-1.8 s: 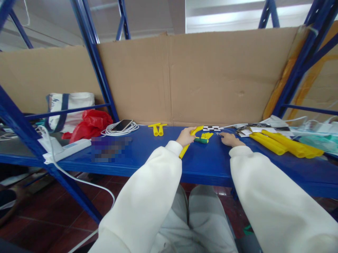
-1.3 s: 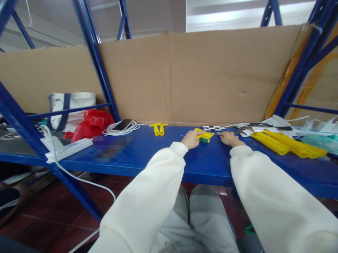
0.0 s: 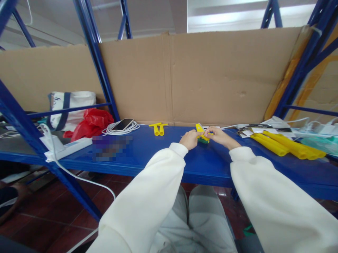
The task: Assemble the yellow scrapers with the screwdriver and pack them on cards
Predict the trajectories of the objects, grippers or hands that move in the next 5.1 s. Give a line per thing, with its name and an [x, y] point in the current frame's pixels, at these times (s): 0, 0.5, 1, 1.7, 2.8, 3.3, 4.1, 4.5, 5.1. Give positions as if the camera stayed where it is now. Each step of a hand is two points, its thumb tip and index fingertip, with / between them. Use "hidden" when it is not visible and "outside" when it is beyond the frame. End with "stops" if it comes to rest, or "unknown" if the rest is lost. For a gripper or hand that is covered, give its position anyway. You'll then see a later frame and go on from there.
yellow plastic scraper: [198, 134] [198, 133] [197, 130] [193, 125] [194, 143] stops
left hand: [195, 137]/[203, 134] [195, 138]/[203, 134] [194, 135]/[201, 129] [193, 133]/[199, 119] [202, 142]/[203, 126] stops
right hand: [204, 135]/[205, 136] [204, 135]/[204, 134] [205, 131]/[205, 134] [224, 135]/[221, 131] [222, 136]/[219, 134] [221, 136]/[218, 134] [219, 135]/[216, 134] [219, 136]/[217, 136] [220, 137]/[215, 137]

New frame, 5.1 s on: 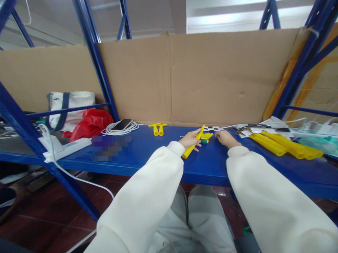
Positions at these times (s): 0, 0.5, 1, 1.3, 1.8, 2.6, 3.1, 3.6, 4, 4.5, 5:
green and yellow screwdriver: [203, 141] [203, 141] [203, 141] [203, 141] [203, 141] [203, 141] [203, 141] [203, 141] [202, 139] [202, 139] [206, 130]
left hand: [201, 143]/[202, 126] [203, 141]/[201, 125] [206, 139]/[203, 124] [206, 139]/[202, 125] [206, 140]/[203, 125] [207, 139]/[204, 125] [206, 138]/[204, 123] [204, 136]/[201, 124] [197, 133]/[192, 123] [195, 134]/[190, 124] [194, 134]/[189, 124]
right hand: [220, 137]/[214, 137] [211, 129]/[209, 128] [203, 126]/[207, 126] [203, 127]/[207, 126] [202, 127]/[206, 127] [203, 126]/[206, 126] [204, 125]/[205, 123] [201, 129]/[202, 127] [199, 143]/[199, 140] [202, 141]/[200, 138] [204, 125]/[209, 128]

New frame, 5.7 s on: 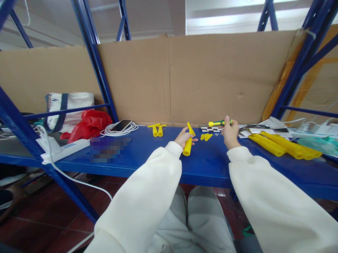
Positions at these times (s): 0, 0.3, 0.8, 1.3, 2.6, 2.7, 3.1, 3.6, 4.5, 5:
green and yellow screwdriver: [218, 124] [215, 124] [215, 125] [215, 125] [210, 126] [210, 125] [208, 124] [209, 124] [208, 123] [210, 125]
right hand: [226, 113]/[225, 121] [223, 113]/[223, 122] [222, 114]/[223, 122] [220, 114]/[222, 122] [217, 117]/[215, 122] stops

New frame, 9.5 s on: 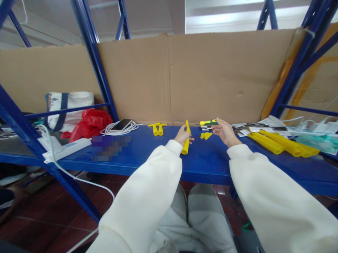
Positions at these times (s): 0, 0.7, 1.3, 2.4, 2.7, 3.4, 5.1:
green and yellow screwdriver: [209, 122] [210, 123] [210, 124] [211, 125] [211, 125] [215, 126] hidden
right hand: [214, 114]/[216, 122] [216, 115]/[216, 123] [216, 117]/[216, 123] [219, 119]/[217, 123] [218, 119]/[217, 123] [222, 120]/[222, 124] unknown

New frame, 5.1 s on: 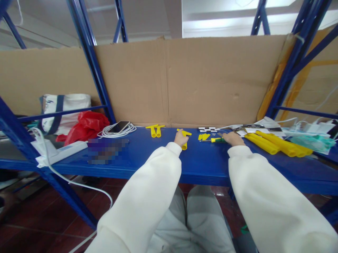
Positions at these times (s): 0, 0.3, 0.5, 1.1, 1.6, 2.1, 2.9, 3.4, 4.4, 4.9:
black and white packaging card: [209, 129] [209, 129] [209, 129] [209, 129] [209, 129] [204, 128] [196, 125] [192, 123] [192, 125] [195, 123]

